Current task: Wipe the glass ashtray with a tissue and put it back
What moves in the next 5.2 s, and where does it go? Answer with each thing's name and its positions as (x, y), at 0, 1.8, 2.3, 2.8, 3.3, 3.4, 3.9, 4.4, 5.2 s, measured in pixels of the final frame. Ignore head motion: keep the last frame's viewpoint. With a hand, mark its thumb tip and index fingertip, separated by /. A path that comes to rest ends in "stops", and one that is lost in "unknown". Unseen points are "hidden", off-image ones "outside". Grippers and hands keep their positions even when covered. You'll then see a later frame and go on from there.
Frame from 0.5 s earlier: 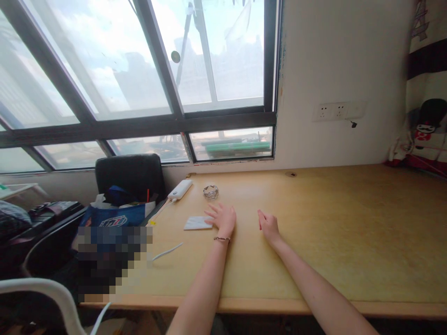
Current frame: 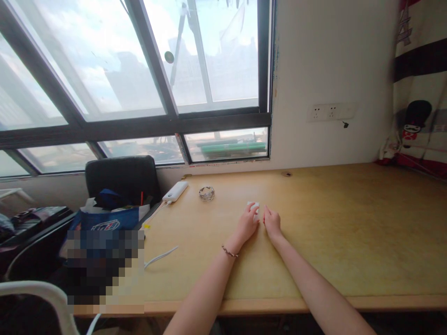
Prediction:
glass ashtray: (207, 194) (207, 194) (207, 194) (207, 194) (208, 194) (209, 194) (259, 199) (255, 206) (254, 207)
white tissue: (254, 207) (254, 203) (259, 209) (261, 209) (248, 219) (249, 218) (263, 207) (261, 207) (259, 215)
left hand: (257, 219)/(261, 208) (242, 203)/(246, 200) (252, 208)/(252, 206) (232, 204)/(234, 205) unknown
right hand: (266, 206)/(263, 219) (264, 203)/(261, 204) (261, 208)/(260, 206) (265, 208)/(264, 208) (255, 213)/(254, 220) (255, 211)/(255, 220) (264, 203)/(262, 200) (264, 204)/(261, 202) (260, 208)/(258, 212)

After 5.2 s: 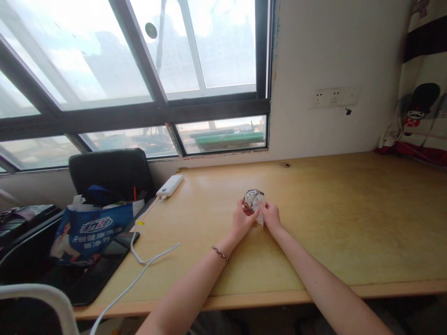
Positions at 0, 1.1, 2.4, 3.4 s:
left hand: (259, 212)/(250, 205) (261, 211)/(258, 201) (253, 204)/(260, 201) (248, 200)/(258, 201)

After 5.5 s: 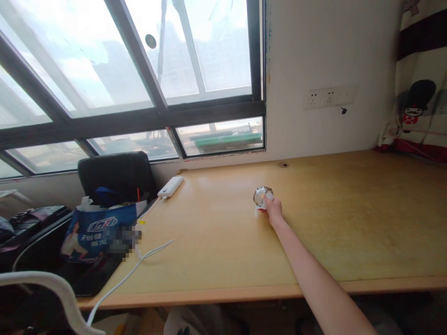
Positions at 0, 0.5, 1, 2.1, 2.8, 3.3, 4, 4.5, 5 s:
glass ashtray: (263, 197) (259, 198) (264, 196) (255, 201) (255, 200) (254, 200) (247, 204) (251, 200) (259, 200)
white tissue: (263, 200) (262, 204) (267, 198) (255, 211) (257, 209) (255, 209) (256, 204) (257, 206) (262, 198)
right hand: (263, 197)/(263, 199) (262, 197)/(261, 201) (265, 196)/(265, 198) (254, 204)/(255, 206) (259, 199)/(259, 200) (259, 200)/(263, 192) (257, 198)/(254, 193) (256, 198)/(255, 199) (267, 199)/(262, 190)

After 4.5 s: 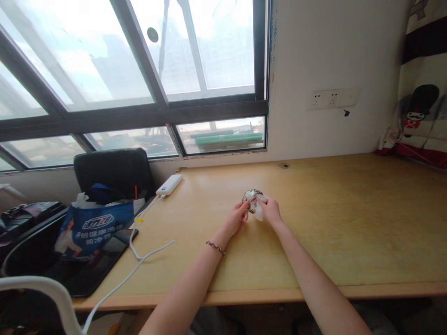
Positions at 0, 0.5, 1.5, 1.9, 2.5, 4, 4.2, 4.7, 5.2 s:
white tissue: (258, 207) (263, 199) (262, 200) (259, 202) (260, 201) (247, 204) (247, 203) (248, 203) (250, 199)
right hand: (258, 198)/(256, 200) (268, 200)/(264, 191) (268, 199)/(264, 196) (264, 199)/(260, 195) (266, 200)/(264, 201) (242, 211)/(243, 207) (241, 211)/(243, 205) (248, 204)/(247, 206) (259, 194)/(249, 194)

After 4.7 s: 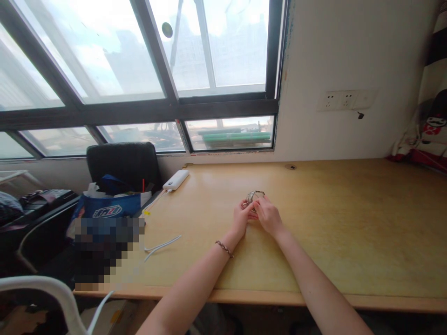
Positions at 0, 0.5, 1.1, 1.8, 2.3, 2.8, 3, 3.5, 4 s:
glass ashtray: (256, 200) (257, 196) (270, 199) (275, 203) (273, 203) (271, 202) (270, 202) (267, 207) (264, 206)
white tissue: (255, 203) (257, 199) (265, 205) (263, 212) (264, 214) (257, 209) (250, 195) (265, 191) (260, 197)
left hand: (255, 204)/(254, 202) (261, 209)/(255, 197) (263, 207)/(262, 204) (261, 215)/(265, 206) (264, 219)/(269, 210) (255, 210)/(256, 211) (246, 200)/(246, 199) (260, 210)/(266, 198) (255, 209)/(260, 196)
right hand: (256, 204)/(253, 206) (267, 194)/(256, 194) (281, 194)/(272, 194) (285, 195)/(278, 197) (283, 195)/(279, 202) unknown

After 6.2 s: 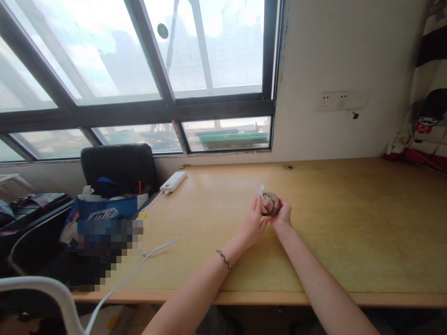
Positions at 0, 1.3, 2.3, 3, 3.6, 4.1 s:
white tissue: (261, 193) (253, 188) (253, 187) (254, 207) (251, 205) (254, 211)
left hand: (269, 218)/(262, 197) (264, 213)/(252, 191) (265, 212)/(257, 194) (252, 202)/(250, 195) (254, 202)/(253, 194) (254, 203)/(259, 206)

